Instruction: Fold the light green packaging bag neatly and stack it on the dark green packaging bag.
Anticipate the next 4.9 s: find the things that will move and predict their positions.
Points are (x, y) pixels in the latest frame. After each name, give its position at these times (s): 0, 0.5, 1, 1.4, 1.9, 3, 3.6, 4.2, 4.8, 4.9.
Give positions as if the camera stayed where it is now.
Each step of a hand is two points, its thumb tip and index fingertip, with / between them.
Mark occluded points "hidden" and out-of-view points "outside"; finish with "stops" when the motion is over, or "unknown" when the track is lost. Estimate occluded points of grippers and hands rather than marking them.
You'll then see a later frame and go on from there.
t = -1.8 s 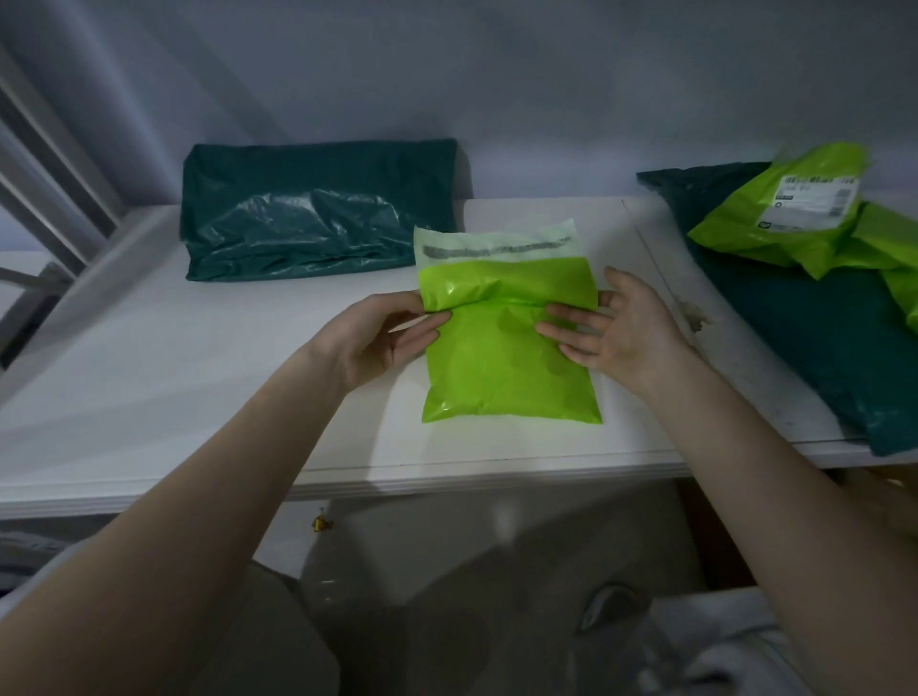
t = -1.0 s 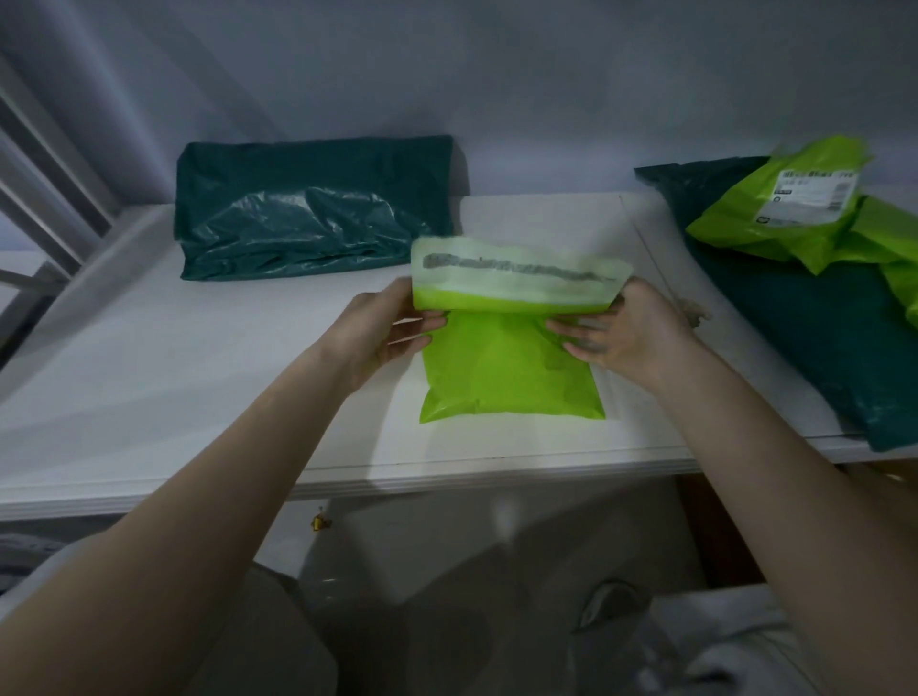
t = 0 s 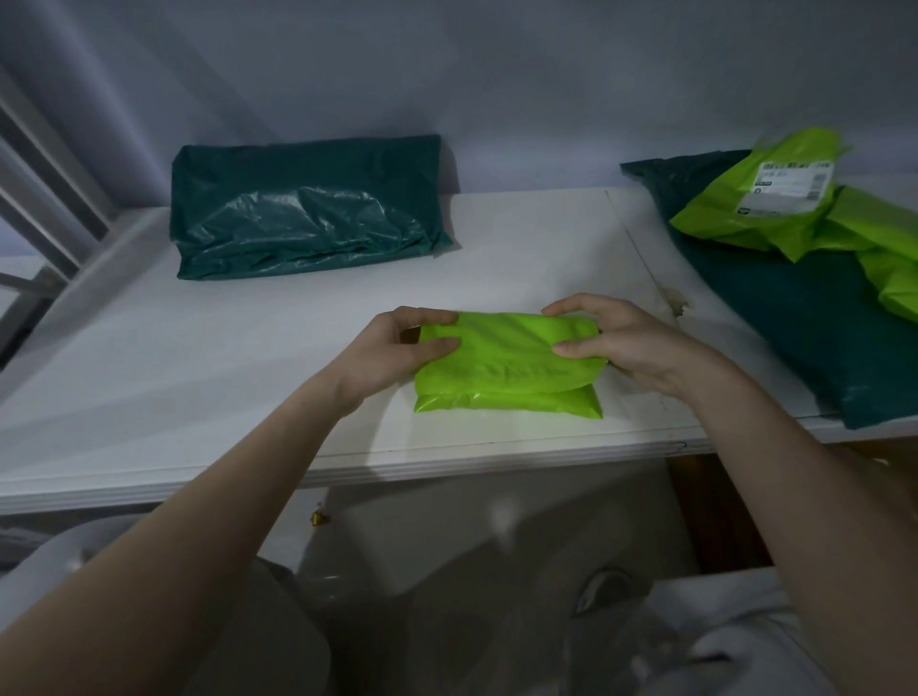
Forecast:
light green packaging bag: (509, 362) (509, 361) (508, 362) (498, 359) (499, 359) (505, 359) (360, 257) (339, 278) (339, 287) (343, 286)
left hand: (456, 338)/(458, 315) (454, 349)/(452, 314) (452, 347)/(445, 308) (466, 304)/(465, 274) (479, 340)/(481, 307) (433, 336)/(414, 310) (228, 246)/(248, 221) (271, 275)/(258, 227) (267, 269)/(263, 226) (275, 259)/(271, 211)
right hand: (549, 354)/(537, 318) (547, 360)/(545, 311) (547, 365)/(556, 318) (516, 321)/(524, 282) (493, 344)/(494, 310) (540, 335)/(577, 321) (377, 257)/(399, 189) (298, 279)/(312, 233) (287, 270)/(304, 227) (297, 260)/(314, 214)

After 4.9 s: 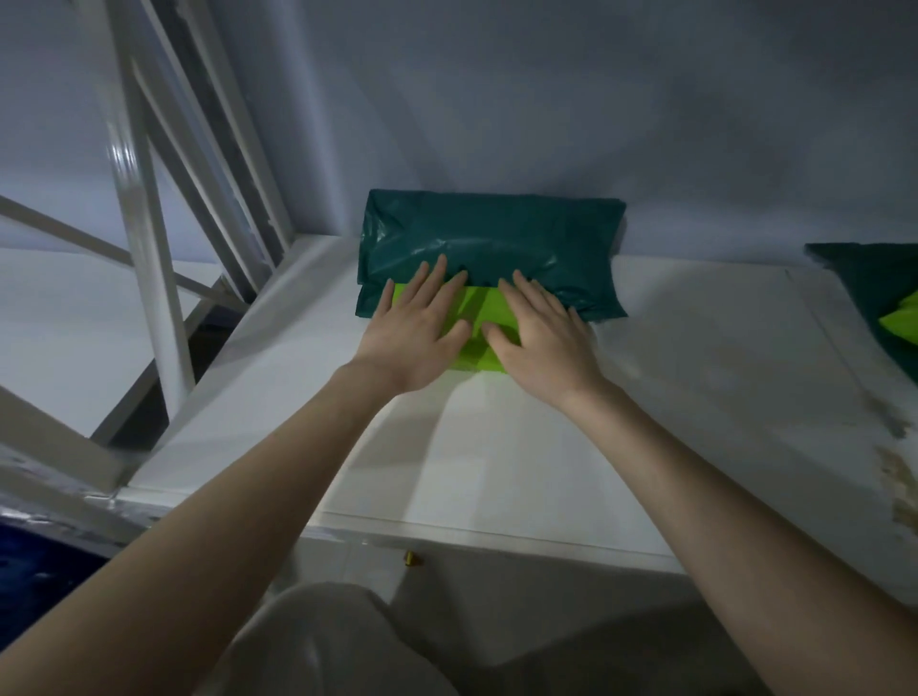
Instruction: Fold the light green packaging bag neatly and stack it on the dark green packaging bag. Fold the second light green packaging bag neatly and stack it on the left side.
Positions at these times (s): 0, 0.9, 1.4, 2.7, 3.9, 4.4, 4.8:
light green packaging bag: (469, 326) (411, 320) stops
light green packaging bag: outside outside outside outside (650, 428) (652, 438) (650, 440)
left hand: (464, 315)/(463, 265) outside outside outside (624, 369)/(597, 283) (673, 409)/(652, 374) (690, 455)/(665, 394)
right hand: (485, 319)/(501, 272) outside outside outside (729, 403)/(735, 394) (740, 402)/(759, 366) (705, 468)/(686, 406)

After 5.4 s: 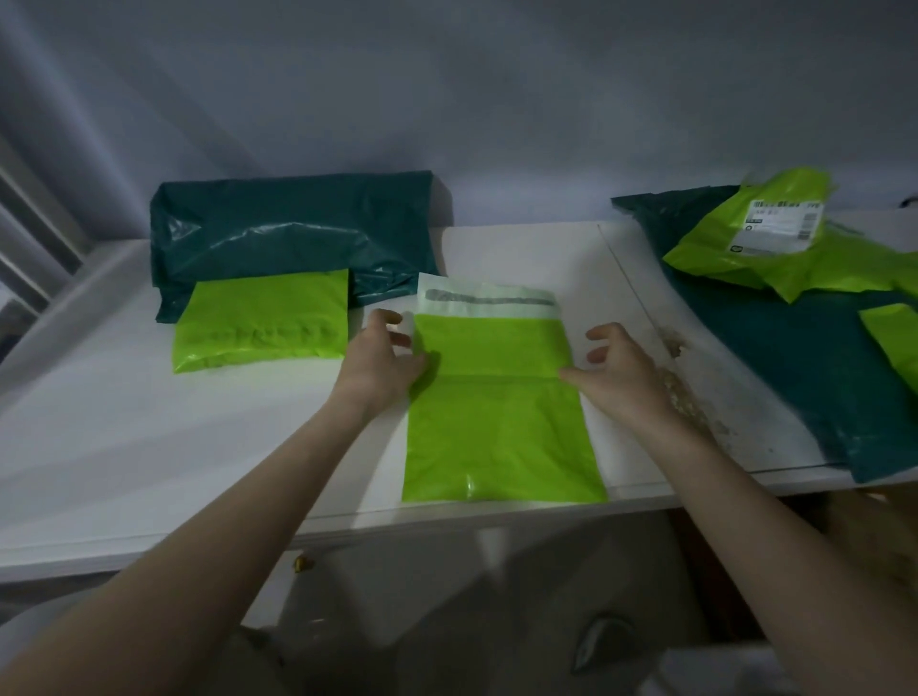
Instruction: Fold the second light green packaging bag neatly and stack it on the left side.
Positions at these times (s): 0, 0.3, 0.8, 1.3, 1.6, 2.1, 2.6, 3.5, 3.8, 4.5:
light green packaging bag: (498, 395) (508, 404) (513, 354) (511, 390) (506, 389) (507, 391) (507, 391) (505, 366) (519, 345) (523, 335)
left hand: (434, 349)/(404, 316) (434, 358)/(429, 348) (437, 323)/(430, 322) (444, 327)/(454, 336) (456, 363)/(453, 333) (452, 367)/(450, 326) (454, 349)/(446, 309) (477, 351)/(472, 312) (483, 341)/(484, 311) (449, 402)/(455, 379)
right hand: (558, 372)/(583, 337) (559, 385)/(580, 347) (586, 340)/(578, 342) (570, 336)/(564, 350) (547, 388)/(548, 346) (538, 408)/(545, 354) (542, 362)/(562, 320) (501, 396)/(512, 384) (509, 365)/(517, 344) (476, 398)/(478, 378)

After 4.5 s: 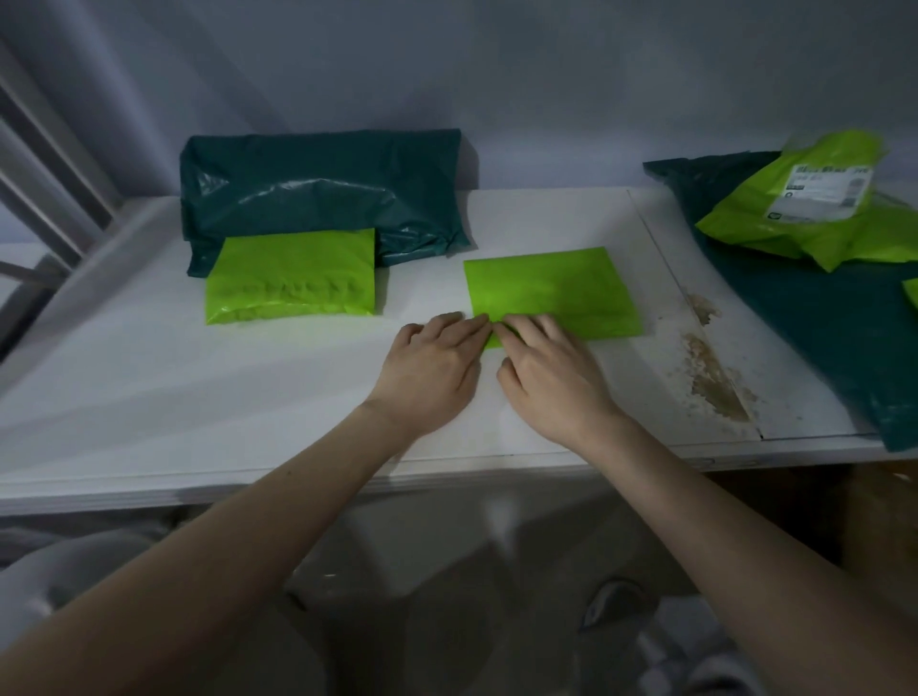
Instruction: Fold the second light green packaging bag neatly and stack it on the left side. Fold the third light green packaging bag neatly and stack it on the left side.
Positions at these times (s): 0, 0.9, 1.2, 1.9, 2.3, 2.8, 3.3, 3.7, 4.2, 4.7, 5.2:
light green packaging bag: (551, 296) (549, 294) (546, 294) (549, 298) (543, 270) (405, 218) (304, 246) (301, 259) (295, 259) (276, 260) (276, 260)
left hand: (475, 361)/(480, 340) (552, 332)/(522, 318) (577, 346)/(555, 316) (513, 301)/(488, 269) (483, 303)/(492, 250) (339, 244)/(339, 210) (244, 250)/(220, 232) (246, 256)/(257, 235) (298, 277)/(281, 243) (358, 235)/(330, 180) (691, 167)/(661, 97)
right hand: (503, 357)/(503, 339) (580, 343)/(578, 313) (583, 340)/(583, 315) (615, 321)/(640, 320) (586, 307)/(611, 298) (445, 269)/(447, 219) (318, 280)/(338, 246) (319, 295)/(331, 260) (308, 308)/(306, 259) (390, 243)/(399, 191) (795, 168)/(821, 107)

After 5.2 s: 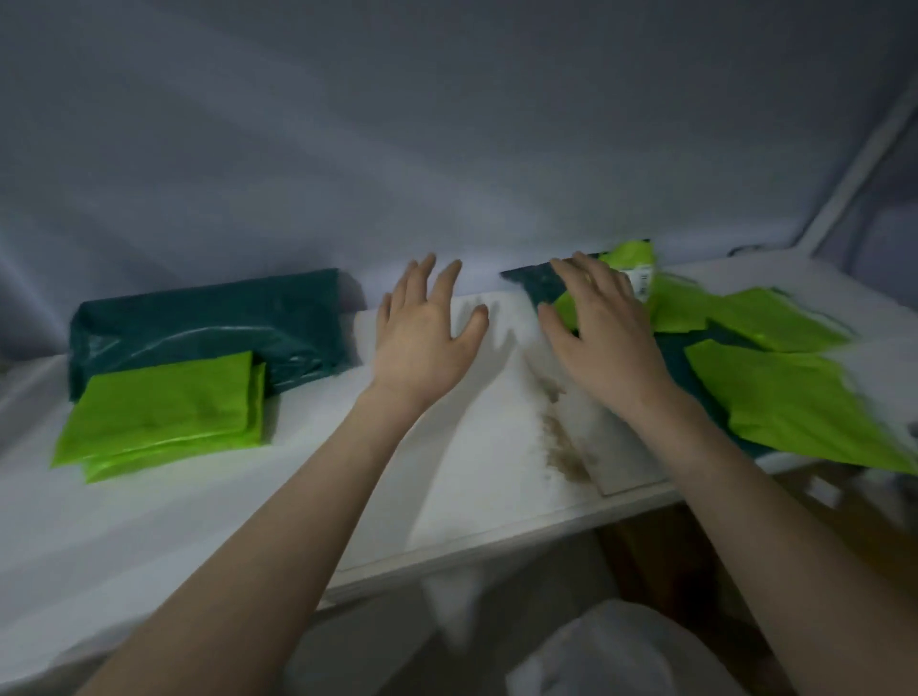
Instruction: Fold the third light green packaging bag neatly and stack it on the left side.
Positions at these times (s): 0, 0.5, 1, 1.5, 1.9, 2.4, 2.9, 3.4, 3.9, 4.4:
light green packaging bag: (796, 405) (796, 405) (816, 404) (843, 358) (693, 289) (399, 349) (381, 390) (394, 423) (404, 427) (400, 407)
left hand: (480, 303)/(455, 256) (730, 370)/(686, 326) (758, 383)/(701, 344) (752, 353)/(736, 359) (591, 316)/(586, 332) (319, 334)/(333, 353) (308, 366)/(322, 393) (321, 386)/(332, 401) (331, 438)/(326, 475) (323, 418)/(317, 426)
right hand: (545, 299)/(556, 256) (803, 378)/(823, 347) (832, 433)/(835, 478) (849, 380)/(907, 364) (705, 329)/(752, 300) (450, 354)/(451, 361) (450, 359)/(451, 381) (464, 374)/(463, 391) (476, 417)/(486, 448) (476, 402)/(485, 409)

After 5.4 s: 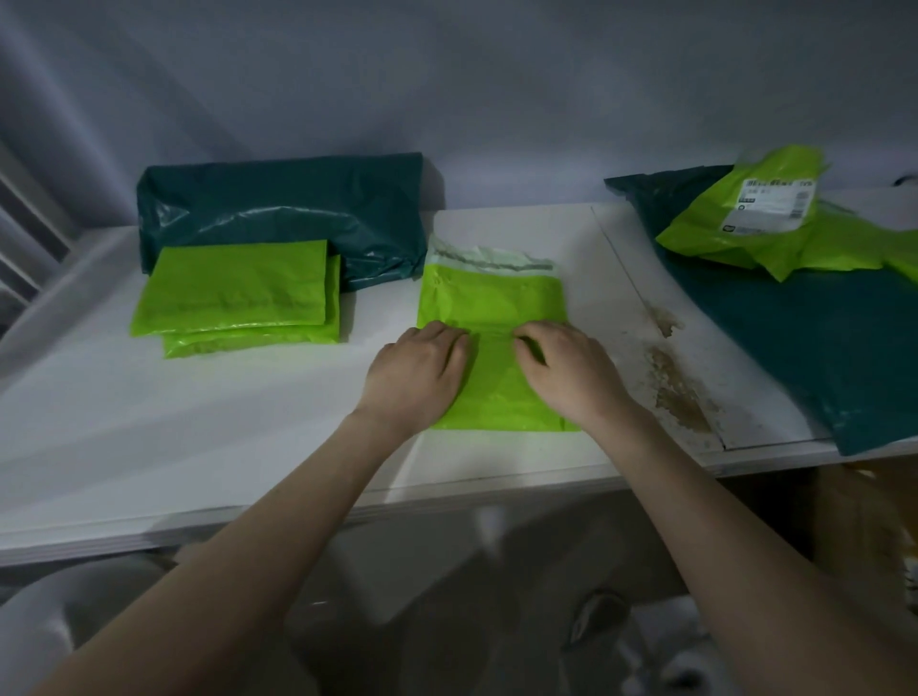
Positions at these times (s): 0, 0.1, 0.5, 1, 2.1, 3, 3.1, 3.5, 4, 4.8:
light green packaging bag: (493, 342) (494, 343) (497, 358) (483, 334) (502, 360) (498, 366) (497, 367) (495, 368) (502, 369) (492, 346)
left hand: (472, 341)/(464, 341) (456, 327)/(455, 328) (426, 311)/(407, 296) (416, 279)/(413, 280) (443, 331)/(447, 308) (442, 350)/(452, 310) (441, 354)/(450, 311) (444, 360)/(448, 309) (441, 348)/(433, 297) (477, 345)/(476, 303)
right hand: (516, 338)/(514, 331) (525, 339)/(519, 319) (560, 324)/(575, 293) (560, 310)/(554, 304) (587, 269)/(571, 306) (537, 381)/(537, 326) (536, 384)/(535, 327) (528, 394)/(537, 327) (550, 371)/(558, 316) (489, 352)/(506, 300)

